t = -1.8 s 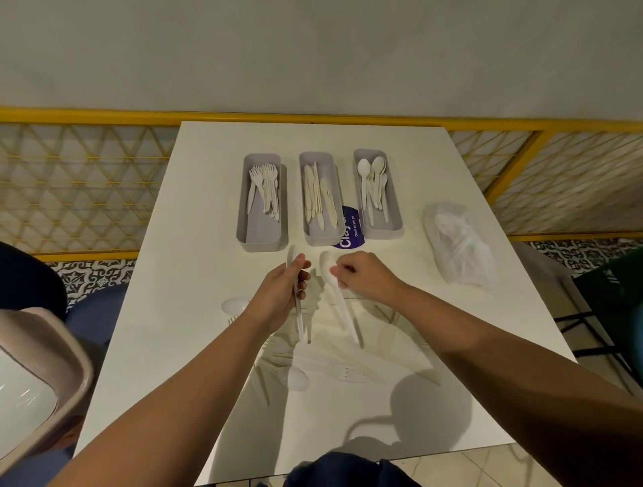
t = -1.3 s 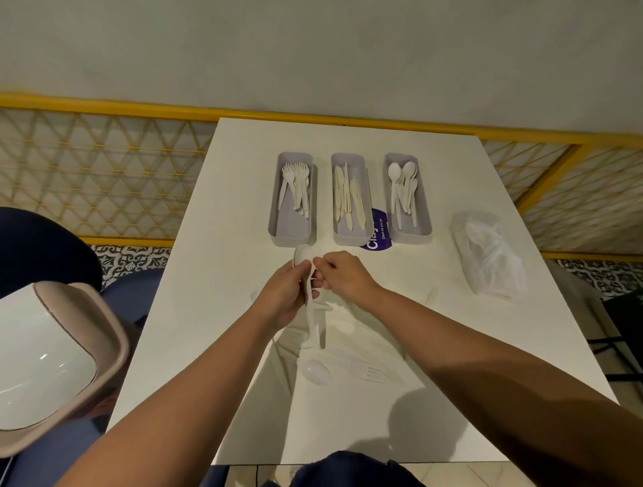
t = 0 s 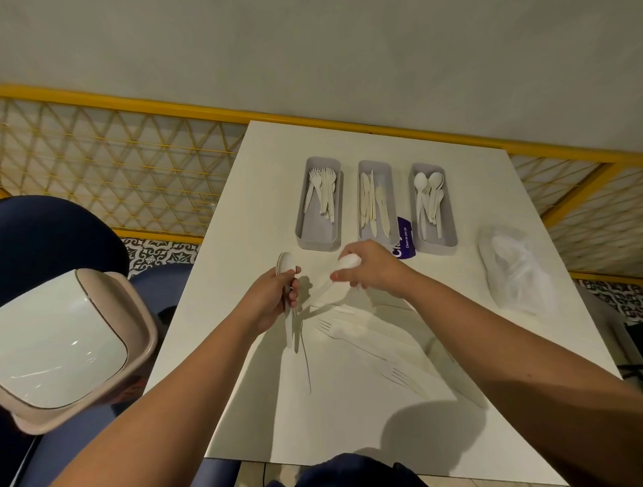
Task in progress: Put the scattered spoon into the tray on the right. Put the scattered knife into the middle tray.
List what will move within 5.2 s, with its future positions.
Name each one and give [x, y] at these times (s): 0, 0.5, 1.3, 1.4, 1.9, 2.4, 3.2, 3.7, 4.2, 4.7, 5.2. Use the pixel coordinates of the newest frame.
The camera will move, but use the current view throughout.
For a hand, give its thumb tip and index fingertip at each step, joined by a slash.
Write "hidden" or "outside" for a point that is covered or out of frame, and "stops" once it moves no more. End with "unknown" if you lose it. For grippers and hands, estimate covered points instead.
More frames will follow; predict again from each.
bunch of white plastic spoons: [287, 299] [293, 296] [268, 294] [270, 290] [302, 267] [346, 240] [437, 192] [432, 192] hidden hidden hidden
white plastic spoon: [330, 281] [295, 288] hidden hidden hidden hidden hidden hidden hidden hidden hidden
white plastic spoon: hidden hidden [324, 298] [325, 293] [314, 258] hidden hidden hidden hidden hidden hidden
left hand: [293, 273]/[302, 272] [286, 236]/[317, 240] [274, 263]/[281, 266] [273, 258]/[281, 264] [297, 220]/[315, 232] [341, 221]/[344, 224] [422, 192]/[420, 203] [411, 226]/[411, 207] [417, 221]/[414, 206] [406, 250]/[406, 246] [422, 316]/[416, 305]
right hand: [330, 277]/[334, 265] [290, 248]/[289, 249] [326, 301]/[326, 299] [328, 295]/[328, 291] [313, 260]/[313, 262] [350, 240]/[356, 242] [440, 201]/[431, 205] [434, 196]/[430, 187] [436, 195]/[430, 186] [427, 252]/[419, 250] [460, 316]/[442, 305]

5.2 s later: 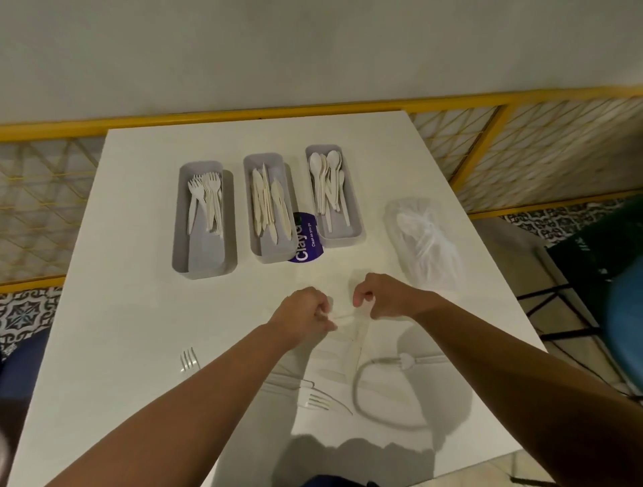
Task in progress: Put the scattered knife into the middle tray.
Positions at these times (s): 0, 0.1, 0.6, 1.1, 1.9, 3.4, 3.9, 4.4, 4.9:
bunch of cream plastic knives: hidden hidden [317, 307] [292, 305] [285, 293] [284, 284] [280, 288] [252, 279] [242, 276]
cream plastic knife: [359, 339] [358, 338] [349, 330] [336, 279] [317, 278] [307, 270] [300, 271] [294, 224] [254, 275]
left hand: [335, 323]/[327, 313] [329, 321]/[325, 316] [296, 308]/[295, 311] [289, 326]/[284, 316] [290, 282]/[301, 291] [295, 273]/[306, 276] [300, 280]/[309, 287] [267, 260]/[266, 273] [248, 255]/[257, 262]
right hand: [375, 312]/[356, 304] [372, 316]/[358, 306] [369, 319]/[365, 312] [351, 305]/[357, 302] [320, 305]/[327, 307] [305, 255]/[302, 234] [303, 241]/[302, 242] [346, 217]/[336, 208] [289, 317]/[288, 314]

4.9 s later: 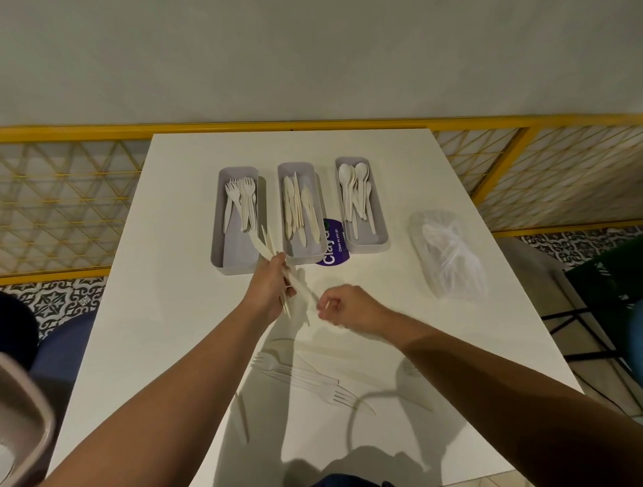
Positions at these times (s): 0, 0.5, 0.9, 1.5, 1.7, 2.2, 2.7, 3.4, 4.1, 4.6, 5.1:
bunch of cream plastic knives: [276, 273] [273, 281] [291, 291] [295, 300] [292, 302] [283, 311] [257, 306] [212, 290] [226, 296] [253, 290] [278, 270]
cream plastic knife: hidden [330, 321] [311, 292] [313, 313] hidden hidden hidden hidden hidden hidden hidden
cream plastic knife: [390, 391] [390, 391] [390, 391] [390, 391] [378, 384] [322, 327] [280, 278] [227, 311] hidden hidden hidden
cream plastic knife: [320, 349] [320, 349] [320, 349] [320, 349] [320, 349] [320, 349] [320, 349] [320, 349] [324, 343] [289, 293] [279, 270]
left hand: [283, 254]/[291, 261] [284, 261]/[285, 273] [311, 263]/[308, 279] [307, 282]/[311, 290] [304, 286]/[305, 295] [299, 288]/[300, 301] [240, 259]/[272, 282] [213, 257]/[220, 273] [234, 266]/[238, 284] [267, 251]/[265, 274] [277, 221]/[297, 245]
right hand: [318, 315]/[317, 312] [337, 328]/[338, 328] [312, 297]/[314, 298] [368, 381]/[367, 370] [369, 367]/[368, 368] [317, 297]/[314, 273] [313, 256]/[319, 244] [302, 362]/[305, 352] [316, 338]/[312, 335] [279, 256]/[281, 255] [281, 223]/[286, 226]

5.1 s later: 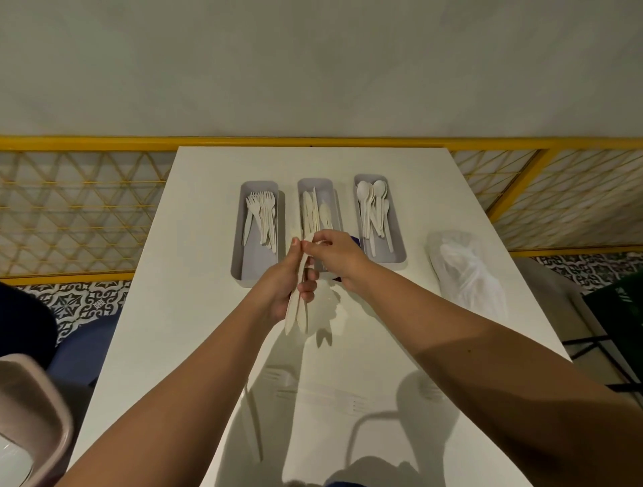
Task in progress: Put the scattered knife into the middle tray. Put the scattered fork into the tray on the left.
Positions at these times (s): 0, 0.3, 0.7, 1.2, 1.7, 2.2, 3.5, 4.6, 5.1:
bunch of cream plastic knives: [298, 286] [297, 257] [306, 234] [325, 226] [316, 229] [318, 222] stops
white plastic fork: [250, 417] [250, 417] [250, 417] [250, 417] [250, 417] [250, 417] [246, 357] [285, 349] [313, 335]
white plastic fork: [304, 386] [304, 386] [304, 386] [304, 386] [304, 386] [304, 386] [311, 355] hidden hidden
white plastic fork: [327, 400] [327, 400] [327, 400] [327, 400] [327, 400] [327, 400] [327, 400] [381, 391] [362, 344]
left hand: [299, 238]/[318, 262] [305, 225]/[315, 237] [310, 202]/[321, 226] [304, 238]/[301, 221] [303, 241]/[301, 220] [280, 294]/[272, 295] [247, 314]/[251, 321] [301, 313]/[309, 313] [343, 313]/[347, 327]
right hand: [303, 239]/[307, 243] [301, 234]/[288, 245] [305, 226]/[303, 232] [327, 214]/[328, 213] [318, 227]/[319, 220] [295, 313]/[295, 308] [307, 348]/[314, 351] [353, 413]/[358, 398] [351, 334]/[344, 332]

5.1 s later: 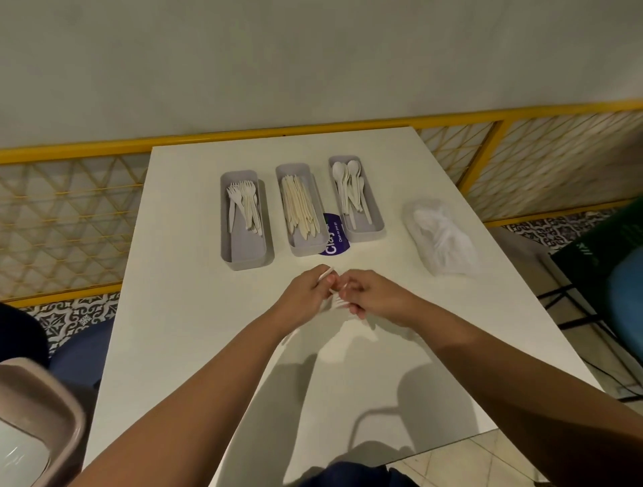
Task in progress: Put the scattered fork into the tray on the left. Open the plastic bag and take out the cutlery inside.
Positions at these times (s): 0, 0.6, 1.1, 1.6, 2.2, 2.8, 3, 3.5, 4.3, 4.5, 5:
white plastic fork: [306, 301] [339, 302] [340, 292] [324, 290] [285, 264] [250, 213] [249, 200] [241, 205] hidden hidden hidden
white plastic fork: [446, 334] [446, 334] [434, 335] [344, 284] hidden hidden hidden hidden hidden hidden hidden
translucent white plastic bag of cutlery: [442, 237] [442, 237] [442, 237] [442, 237] [442, 237] [442, 237] [442, 237] [442, 237] [442, 237] [442, 237] [430, 244]
left hand: [331, 274]/[337, 287] [378, 278]/[374, 294] [366, 263]/[370, 277] [326, 233]/[337, 246] [265, 215]/[279, 229] [216, 179]/[238, 190] [217, 205]/[212, 207] [219, 222]/[221, 212] [305, 191]/[307, 195] [350, 202]/[355, 205] [405, 227]/[402, 220]
right hand: [341, 293]/[335, 292] [413, 314]/[406, 307] [414, 319]/[426, 318] [337, 251]/[337, 236] [287, 230]/[291, 220] [245, 201]/[238, 201] [254, 196]/[250, 192] [242, 218]/[240, 194] [331, 181]/[328, 186] [400, 201]/[399, 193] [426, 248]/[449, 219]

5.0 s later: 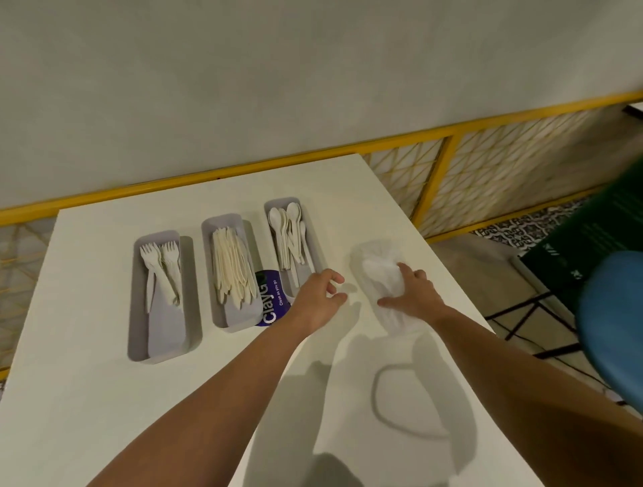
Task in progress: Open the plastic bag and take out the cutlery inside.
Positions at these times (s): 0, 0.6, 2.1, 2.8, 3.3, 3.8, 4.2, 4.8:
translucent white plastic bag of cutlery: [387, 286] [372, 370] [291, 403] [293, 394] [288, 407] [293, 403] [288, 403] [277, 394]
left hand: [345, 290]/[343, 279] [378, 370]/[369, 343] [245, 353]/[243, 376] [242, 385]/[241, 375] [258, 384]/[260, 397] [268, 376]/[270, 380] [276, 381]/[275, 386] [261, 363]/[265, 365]
right hand: [376, 303]/[400, 263] [386, 386]/[369, 345] [274, 392]/[267, 379] [281, 361]/[277, 368] [290, 360]/[281, 365] [258, 382]/[254, 368] [268, 369]/[252, 358] [269, 377]/[256, 363]

